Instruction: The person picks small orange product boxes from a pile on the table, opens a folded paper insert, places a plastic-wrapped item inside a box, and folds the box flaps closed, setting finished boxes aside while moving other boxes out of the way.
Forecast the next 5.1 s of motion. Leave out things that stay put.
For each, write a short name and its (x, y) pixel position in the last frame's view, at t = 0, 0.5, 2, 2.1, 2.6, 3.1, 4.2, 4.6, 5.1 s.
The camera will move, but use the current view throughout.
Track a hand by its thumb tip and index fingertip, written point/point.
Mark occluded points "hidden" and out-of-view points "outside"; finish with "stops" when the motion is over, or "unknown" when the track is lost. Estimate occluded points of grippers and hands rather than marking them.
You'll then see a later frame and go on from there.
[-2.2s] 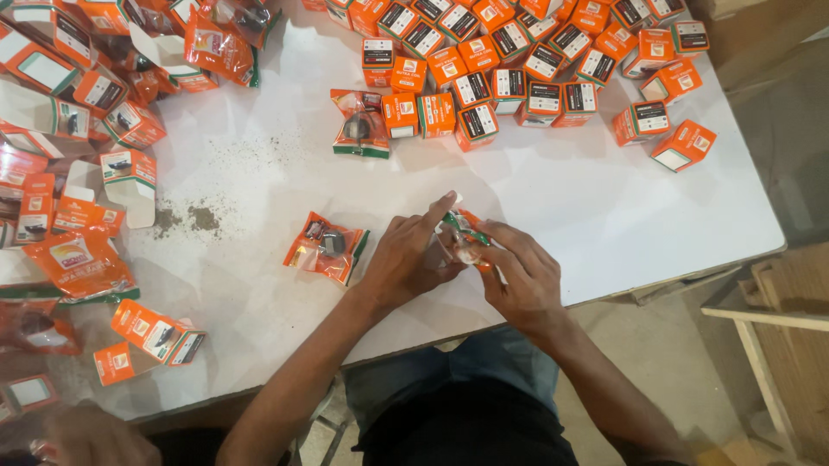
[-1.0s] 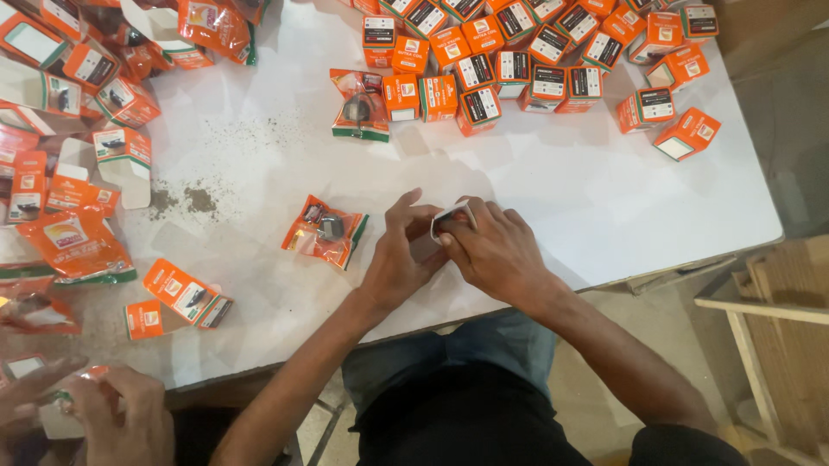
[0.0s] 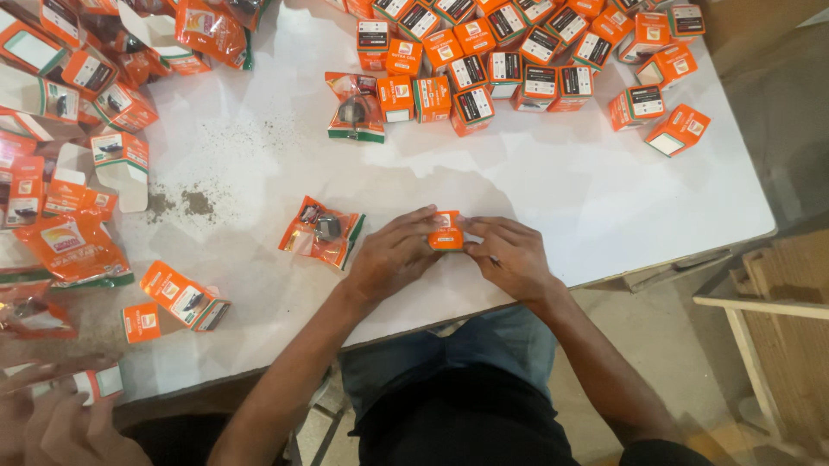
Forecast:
small orange product box: (446, 230) (444, 223) (483, 168) stops
orange plastic-wrapped item: (321, 233) (321, 233) (459, 296) (459, 295) (489, 219) (500, 275) (431, 243) (428, 247) (416, 239)
small orange product box: (171, 49) (171, 49) (158, 24) (165, 22) (374, 191) (418, 265) (415, 260) (413, 260) (407, 246)
left hand: (441, 252)/(433, 242) (440, 250)/(443, 229) (216, 43)/outside (211, 41)/outside (383, 211)/(371, 147) (428, 283)/(414, 236) (433, 280)/(419, 227) (431, 279)/(418, 225) (420, 268)/(400, 220)
right hand: (466, 244)/(472, 244) (457, 241)/(455, 226) (461, 239)/(456, 277) (465, 240)/(461, 281) (479, 217)/(491, 216) (507, 229)/(479, 241) (431, 278)/(432, 252) (425, 283)/(425, 237) (431, 266)/(424, 221)

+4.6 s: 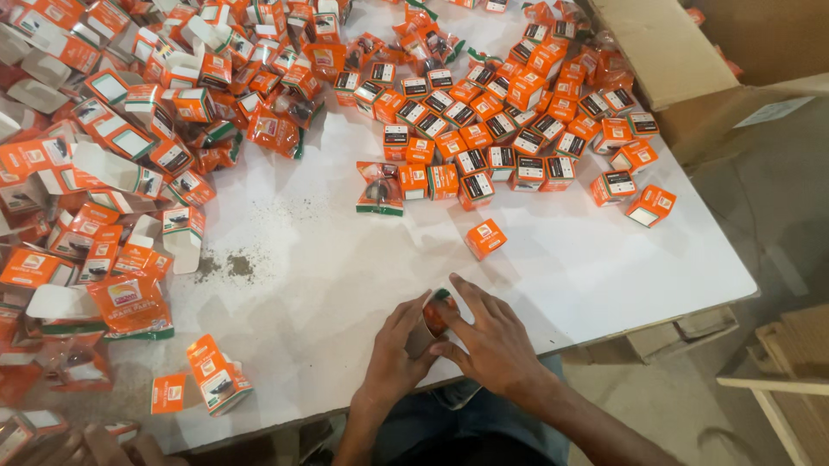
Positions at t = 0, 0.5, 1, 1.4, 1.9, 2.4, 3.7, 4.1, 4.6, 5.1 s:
orange plastic-wrapped item: (439, 312) (428, 306) (427, 305) (429, 304) (419, 301) hidden hidden hidden hidden hidden
small orange product box: (425, 326) (423, 316) (425, 309) (424, 313) (420, 306) (430, 315) (455, 249) (461, 239) stops
orange plastic-wrapped item: (380, 188) (380, 188) (380, 188) (380, 188) (380, 188) (380, 188) (380, 188) (388, 212) (419, 258) (404, 266)
left hand: (442, 344)/(430, 291) (432, 334)/(413, 288) (435, 328)/(417, 287) (435, 328)/(409, 290) (414, 331)/(415, 298) (423, 327)/(422, 325) (373, 260)/(382, 218) (230, 146)/(209, 115) (221, 80)/(126, 28) (201, 89)/(177, 96)
right hand: (436, 347)/(436, 303) (442, 331)/(435, 289) (451, 330)/(434, 294) (450, 325)/(436, 290) (438, 332)/(429, 294) (437, 328)/(443, 315) (453, 290)/(438, 258) (331, 238)/(337, 204) (375, 303)/(379, 261) (381, 310)/(383, 272)

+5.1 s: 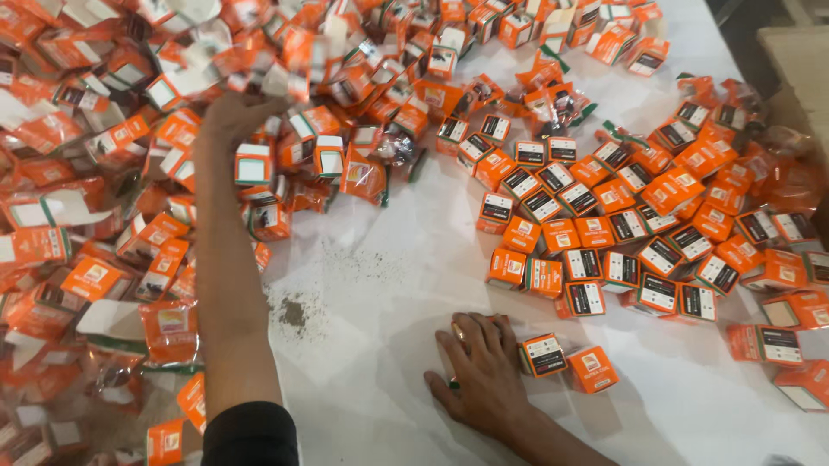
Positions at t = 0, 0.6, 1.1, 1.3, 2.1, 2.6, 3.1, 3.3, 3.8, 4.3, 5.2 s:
orange plastic-wrapped item: (474, 349) (468, 351) (467, 334) (472, 330) (519, 409) (551, 462) (569, 432) (537, 430) (567, 437) (546, 425) (581, 450)
small orange product box: hidden (432, 275) (432, 275) (432, 275) (432, 275) (432, 275) (457, 320) (466, 390) (497, 392) (504, 325) (485, 386)
left hand: (304, 99)/(279, 98) (296, 133)/(288, 132) (401, 209)/(388, 167) (408, 228)/(402, 185) (430, 379)/(418, 354) (460, 347)/(436, 347) (457, 321)/(442, 284) (476, 391)/(457, 350) (505, 418)/(497, 404) (475, 344)/(481, 336) (491, 411)/(490, 360)
right hand: (431, 377)/(443, 335) (431, 379)/(441, 334) (431, 369)/(443, 321) (430, 357)/(451, 292) (484, 423)/(478, 409) (567, 410)/(542, 442) (534, 405)/(566, 398) (531, 396)/(522, 370) (544, 442)/(563, 391) (515, 426)/(550, 358) (546, 445)/(582, 393)

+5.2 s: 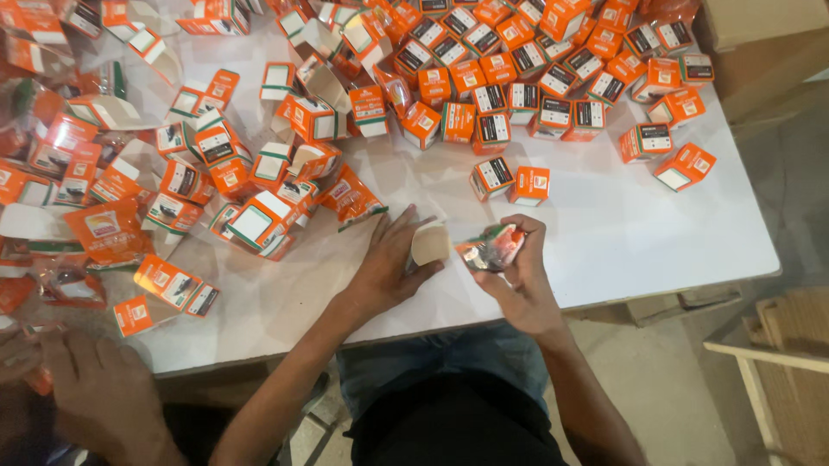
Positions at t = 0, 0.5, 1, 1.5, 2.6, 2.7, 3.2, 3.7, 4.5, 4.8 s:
orange plastic-wrapped item: (491, 249) (451, 246) (450, 257) (449, 261) (442, 252) (437, 250) hidden hidden hidden hidden
small orange product box: (427, 245) (436, 254) (438, 261) (442, 260) (436, 254) (435, 254) (434, 256) (434, 264) (441, 266) (480, 183)
left hand: (439, 270)/(432, 227) (451, 277)/(449, 233) (452, 289)/(451, 245) (452, 290)/(446, 242) (436, 275)/(411, 241) (435, 275)/(413, 243) (433, 281)/(431, 251) (427, 290)/(428, 274) (427, 293)/(433, 275) (326, 189)/(313, 163)
right hand: (474, 266)/(501, 219) (444, 268)/(468, 226) (445, 275)/(436, 259) (449, 288)/(453, 243) (420, 300)/(437, 255) (429, 297)/(431, 251) (449, 283)/(440, 252) (453, 291)/(446, 265) (445, 285)/(446, 276) (377, 238)/(369, 197)

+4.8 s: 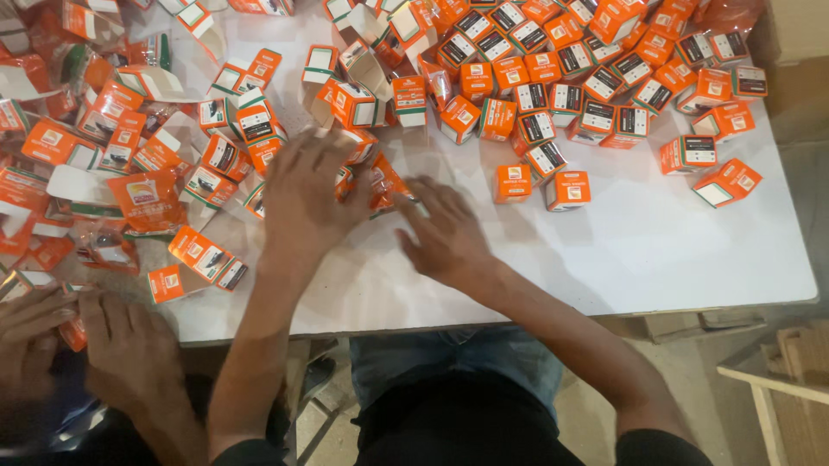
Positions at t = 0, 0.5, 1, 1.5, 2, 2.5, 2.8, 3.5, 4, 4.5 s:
orange plastic-wrapped item: (385, 185) (489, 270) (514, 268) (482, 276) (472, 271) (472, 276) (473, 267) hidden hidden hidden
small orange product box: (350, 149) (412, 250) (464, 265) (467, 277) (462, 279) (459, 286) (472, 272) (475, 263) (477, 272) (476, 271)
left hand: (360, 177)/(350, 149) (422, 253)/(427, 240) (469, 293)/(458, 241) (472, 294)/(473, 240) (480, 298)/(475, 252) (471, 298)/(461, 261) (471, 298)/(471, 273) (462, 285)/(468, 254) (468, 288)/(459, 268) (464, 297)/(466, 276)
right hand: (403, 229)/(400, 187) (474, 270)/(483, 273) (525, 269)/(505, 266) (490, 295)/(490, 250) (475, 283)/(485, 257) (461, 301)/(478, 267) (479, 303)/(487, 260) (481, 292)/(474, 259) (482, 291)/(487, 284) (481, 290)/(481, 270)

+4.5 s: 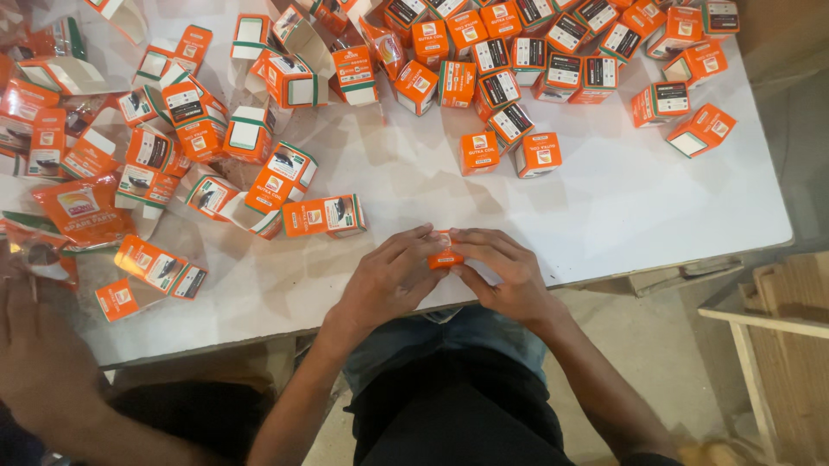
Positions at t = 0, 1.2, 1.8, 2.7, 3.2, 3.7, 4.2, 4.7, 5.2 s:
small orange product box: (444, 250) (517, 171) stops
small orange product box: (334, 215) (329, 208) (367, 274) (436, 261) (431, 257) (426, 256) (423, 248) (423, 246) (424, 259)
orange plastic-wrapped item: (385, 49) (385, 49) (375, 20) (449, 276) (424, 261) (416, 258) hidden hidden hidden
left hand: (440, 275)/(440, 253) (333, 264)/(280, 229) (408, 294)/(362, 243) (449, 282)/(437, 237) (449, 282)/(436, 233) (431, 284)/(415, 228) (420, 274)/(418, 237) (422, 271)/(421, 240) (415, 277)/(420, 266)
right hand: (457, 266)/(455, 246) (337, 238)/(333, 188) (399, 45)/(402, 24) (457, 277)/(444, 247) (434, 267)/(433, 254) (415, 289)/(427, 245) (435, 282)/(432, 246) (432, 274)/(428, 245) (440, 281)/(446, 271)

